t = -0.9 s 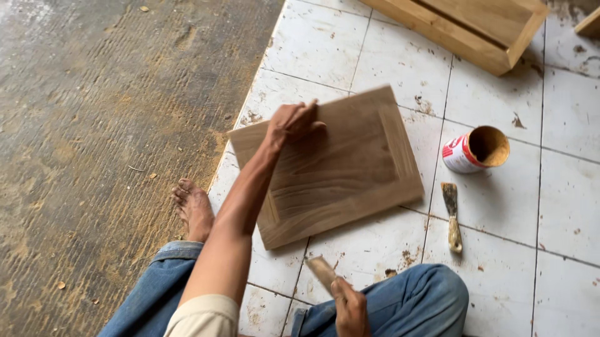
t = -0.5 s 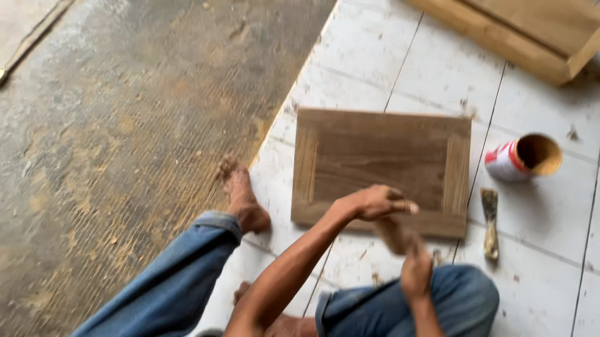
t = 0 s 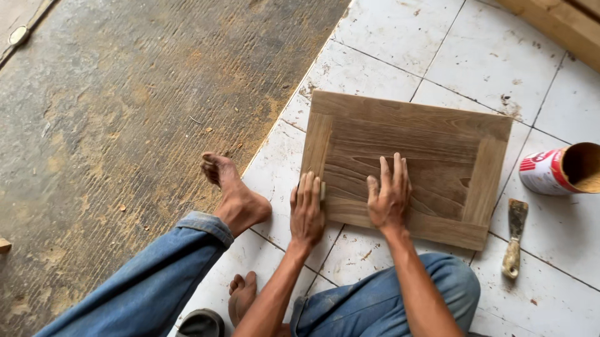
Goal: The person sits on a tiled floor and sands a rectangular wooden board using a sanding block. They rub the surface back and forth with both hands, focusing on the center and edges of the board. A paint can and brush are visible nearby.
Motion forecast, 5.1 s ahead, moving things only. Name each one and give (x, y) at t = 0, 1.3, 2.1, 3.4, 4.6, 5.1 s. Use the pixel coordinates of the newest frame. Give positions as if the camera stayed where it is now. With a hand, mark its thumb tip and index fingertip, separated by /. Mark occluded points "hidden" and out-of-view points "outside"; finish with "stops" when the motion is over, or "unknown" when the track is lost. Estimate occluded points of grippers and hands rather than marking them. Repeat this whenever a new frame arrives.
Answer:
rectangular dark wooden board: (405, 168) (394, 155) (378, 155) (371, 146) stops
folded sandpaper piece: (314, 192) (316, 155) (299, 128) (298, 109) (295, 134) (291, 117)
left hand: (319, 201)/(319, 185) (339, 174)/(329, 147) (321, 148)/(314, 124) (319, 132)/(311, 108) (313, 155)/(303, 132) (309, 138)/(301, 117)
right hand: (373, 181)/(384, 162) (362, 184)/(379, 160) (445, 174)/(498, 178) (418, 162)/(445, 146) stops

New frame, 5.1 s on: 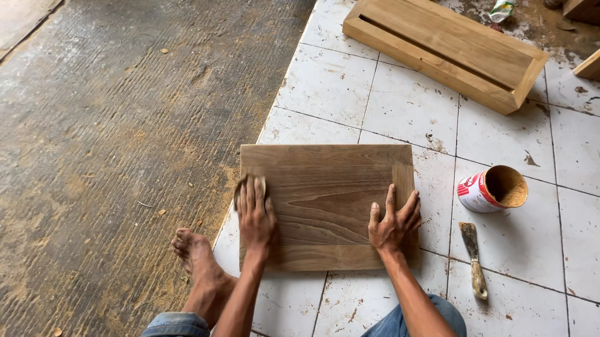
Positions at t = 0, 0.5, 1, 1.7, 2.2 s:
folded sandpaper piece: (249, 190) (247, 186) (244, 185) (248, 234) (249, 241)
left hand: (271, 207)/(259, 188) (270, 202)/(258, 184) (269, 199)/(255, 181) (268, 242)/(258, 221) (276, 246)/(262, 226)

